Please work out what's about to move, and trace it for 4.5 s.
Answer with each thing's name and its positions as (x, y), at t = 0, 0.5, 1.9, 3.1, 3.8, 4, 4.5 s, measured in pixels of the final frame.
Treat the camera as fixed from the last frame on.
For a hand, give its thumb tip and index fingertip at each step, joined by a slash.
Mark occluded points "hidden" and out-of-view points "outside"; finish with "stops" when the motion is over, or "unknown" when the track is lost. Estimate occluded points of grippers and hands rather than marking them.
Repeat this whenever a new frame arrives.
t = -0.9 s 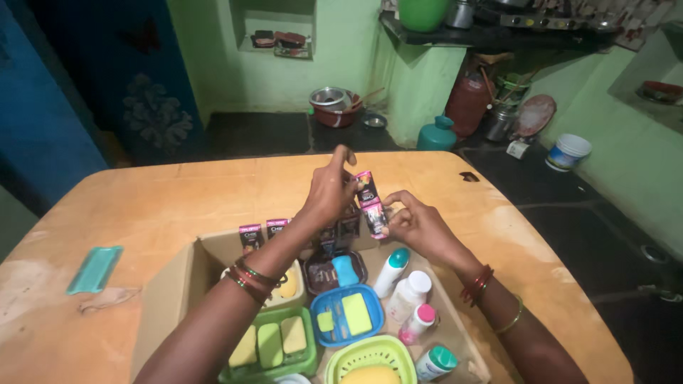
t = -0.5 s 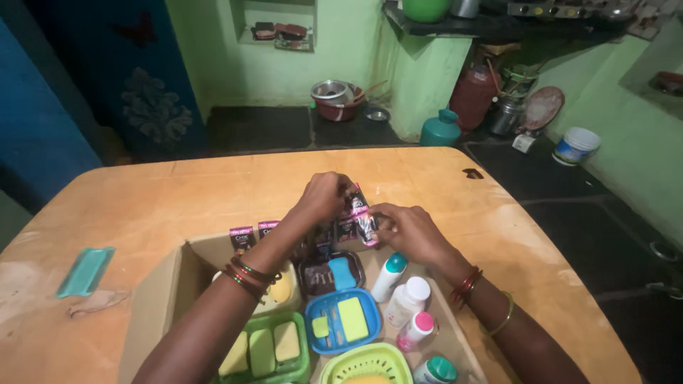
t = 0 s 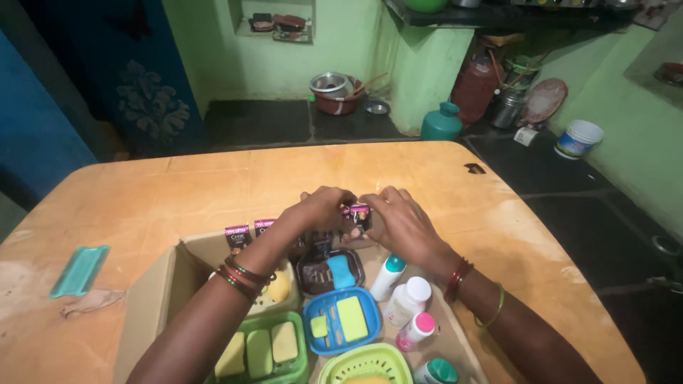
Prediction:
black and pink shampoo sachet strip: (359, 215) (356, 214) (365, 214) (343, 231) (366, 219) stops
black and pink shampoo sachet strip: hidden hidden (342, 208) (324, 233) (356, 258) (340, 278) (336, 288)
left hand: (351, 233)/(354, 206) (342, 222)/(337, 213) (331, 219)/(335, 190) (278, 313)/(293, 275) (338, 227)/(346, 209) (320, 248)/(341, 213) (302, 248)/(310, 228)
right hand: (368, 232)/(363, 199) (359, 228)/(350, 203) (366, 236)/(354, 189) (339, 226)/(332, 202) (366, 218)/(356, 196) (367, 220)/(356, 198) (349, 315)/(347, 294)

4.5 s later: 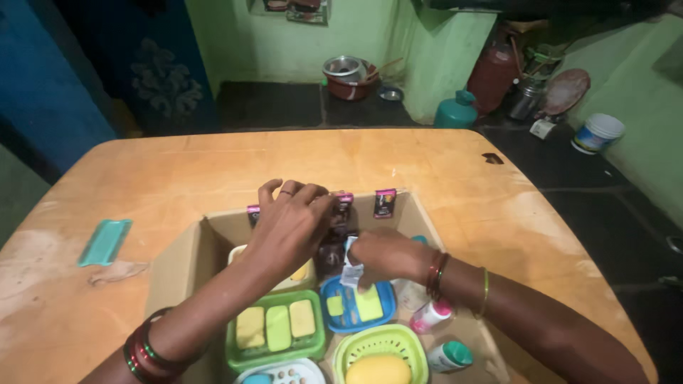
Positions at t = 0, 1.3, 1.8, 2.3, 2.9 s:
black and pink shampoo sachet strip: (351, 263) (370, 180) (362, 200) hidden hidden
left hand: (325, 220)/(334, 201) (359, 155)/(353, 155) (356, 169)/(359, 159) (360, 169)/(361, 167) (320, 172)/(324, 171)
right hand: (365, 288)/(363, 269) (386, 211)/(379, 195) (389, 209)/(388, 200) (384, 205)/(378, 186) (410, 171)/(409, 159)

